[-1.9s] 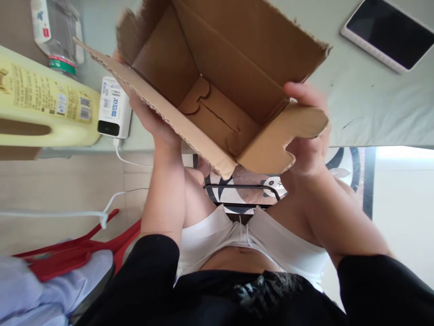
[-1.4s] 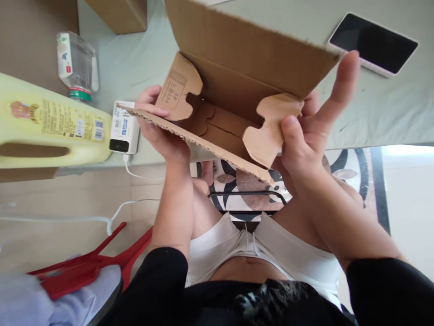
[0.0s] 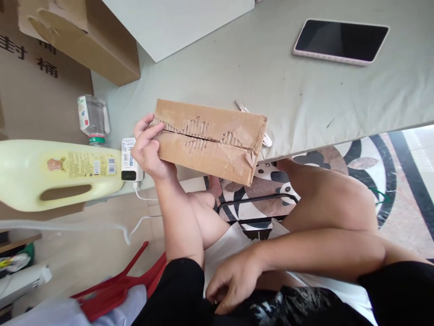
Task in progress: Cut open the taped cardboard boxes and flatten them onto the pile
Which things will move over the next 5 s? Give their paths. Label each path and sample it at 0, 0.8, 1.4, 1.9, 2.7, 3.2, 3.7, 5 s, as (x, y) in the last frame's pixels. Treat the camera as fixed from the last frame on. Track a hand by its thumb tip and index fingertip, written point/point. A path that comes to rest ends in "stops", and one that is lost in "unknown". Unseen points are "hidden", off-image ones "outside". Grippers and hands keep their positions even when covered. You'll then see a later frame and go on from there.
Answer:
small brown cardboard box: (207, 140) (207, 140) (207, 139) (212, 140) (215, 140) (182, 108) (169, 90) (187, 114)
left hand: (153, 146)/(160, 128) (152, 147)/(161, 128) (155, 146)/(161, 129) (156, 146)/(161, 128) (147, 136)/(163, 129) (123, 143)/(129, 129) unknown
right hand: outside/(224, 313) (205, 299)/(211, 291) (222, 319)/(218, 312) (259, 324)/(216, 314) (208, 245)/(216, 241) (264, 113)/(263, 136) (233, 169)/(218, 128) (250, 144)/(244, 134)

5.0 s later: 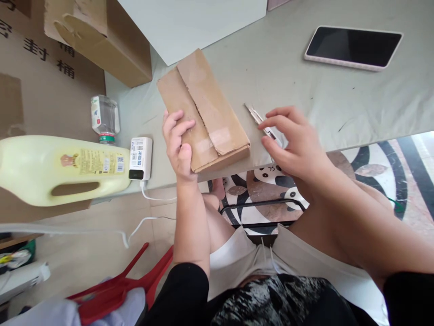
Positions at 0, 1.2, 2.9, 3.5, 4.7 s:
small brown cardboard box: (202, 113) (211, 116) (192, 106) (199, 103) (197, 103)
white utility knife: (266, 127) (255, 122) (269, 162) (246, 161) (250, 155)
left hand: (184, 145)/(193, 127) (190, 148)/(201, 128) (204, 153)/(182, 132) (201, 151)/(183, 133) (202, 152)/(188, 134)
right hand: (262, 145)/(255, 135) (265, 142)/(244, 128) (247, 176)/(249, 181) (241, 178)/(233, 184) (246, 174)/(253, 172)

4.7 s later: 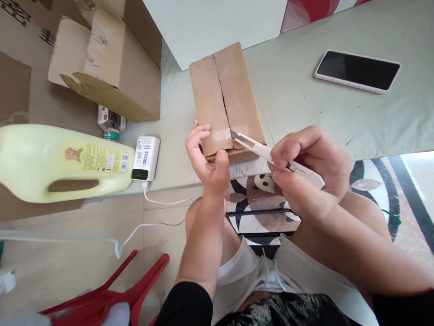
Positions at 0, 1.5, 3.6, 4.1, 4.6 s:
small brown cardboard box: (226, 104) (233, 102) (241, 98) (240, 131) (230, 136)
white utility knife: (277, 158) hidden hidden hidden (293, 113)
left hand: (224, 153)/(211, 134) (204, 147)/(191, 133) (183, 137)/(189, 141) unknown

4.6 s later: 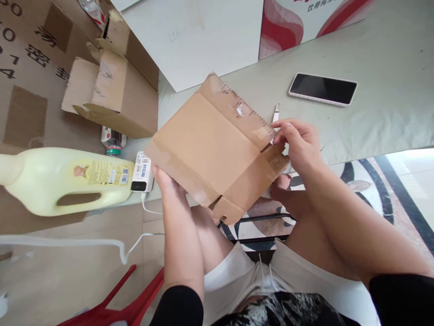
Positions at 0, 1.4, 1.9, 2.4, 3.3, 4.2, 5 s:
small brown cardboard box: (217, 149) (339, 74) hidden hidden hidden hidden hidden
small brown cardboard box: (119, 97) (119, 97) (119, 97) (119, 97) (125, 98) (225, 146) (225, 147)
left hand: (160, 152)/(173, 150) (165, 140)/(182, 133) (166, 137)/(181, 137) (168, 138)/(175, 138) (135, 161)/(138, 161) (138, 149)/(158, 139) (182, 146)/(184, 132)
right hand: (280, 124)/(273, 135) (357, 134)/(376, 126) unknown

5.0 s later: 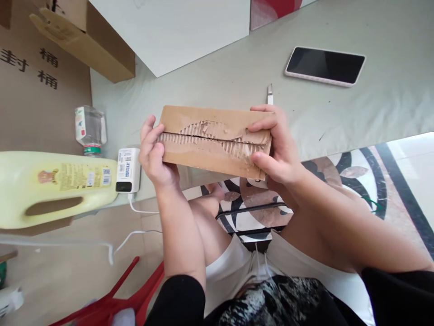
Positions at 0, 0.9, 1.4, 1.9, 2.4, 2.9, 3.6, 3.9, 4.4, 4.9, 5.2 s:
small brown cardboard box: (216, 140) (213, 144) (213, 144) (206, 140) (136, 80) (189, 74) (206, 109) (205, 109) (207, 110) stops
white utility knife: (270, 98) (270, 98) (270, 98) (270, 98) (270, 98) (270, 98) (270, 98) (270, 98) (269, 105) (258, 184) (242, 193)
left hand: (159, 144)/(159, 128) (158, 153)/(162, 135) (157, 154)/(163, 136) (148, 152)/(154, 137) (142, 143)/(154, 135) (181, 133)/(197, 133) (210, 164)/(211, 147) (206, 163)/(209, 148) (211, 165)/(212, 150) (217, 166)/(214, 150) (218, 166)/(216, 149)
right hand: (253, 160)/(247, 132) (249, 152)/(235, 152) (251, 155)/(234, 144) (267, 127)/(261, 103) (235, 158)/(215, 133) (250, 155)/(230, 121) (239, 152)/(233, 132) (263, 121)/(269, 106) (278, 128)/(261, 119) (252, 187)/(252, 176) (243, 186)/(237, 186)

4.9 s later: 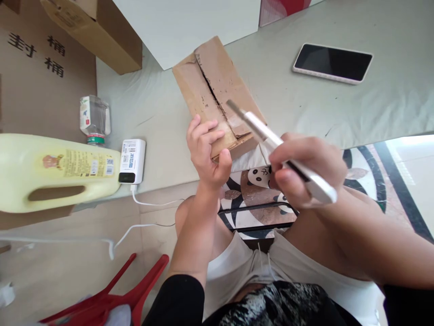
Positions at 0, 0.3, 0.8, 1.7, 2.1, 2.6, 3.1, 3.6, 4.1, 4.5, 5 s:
small brown cardboard box: (218, 98) (219, 99) (219, 99) (219, 97) (220, 96) (220, 95) (220, 95) (215, 99) (195, 97) (219, 95) (224, 98)
white utility knife: (281, 152) (260, 168) (247, 173) (274, 156) (267, 154) (275, 150) (293, 150) (317, 160) (271, 123) (267, 134) hidden
left hand: (226, 152)/(223, 138) (227, 152)/(226, 136) (224, 150)/(225, 136) (227, 154)/(224, 136) (228, 154)/(224, 137) (226, 152)/(225, 136) (226, 152)/(223, 136) (221, 153)/(194, 128) (157, 138)/(166, 122) (189, 136)/(183, 132) (172, 134)/(181, 135)
right hand: (265, 169)/(265, 158) (254, 171)/(248, 170) (239, 179)/(232, 166) (254, 156)/(252, 146) (251, 156)/(249, 146) (252, 152)/(255, 143) (280, 140)/(266, 144) (318, 157)/(292, 150) (259, 146)/(263, 124) (255, 138)/(253, 129) (260, 129)/(256, 110)

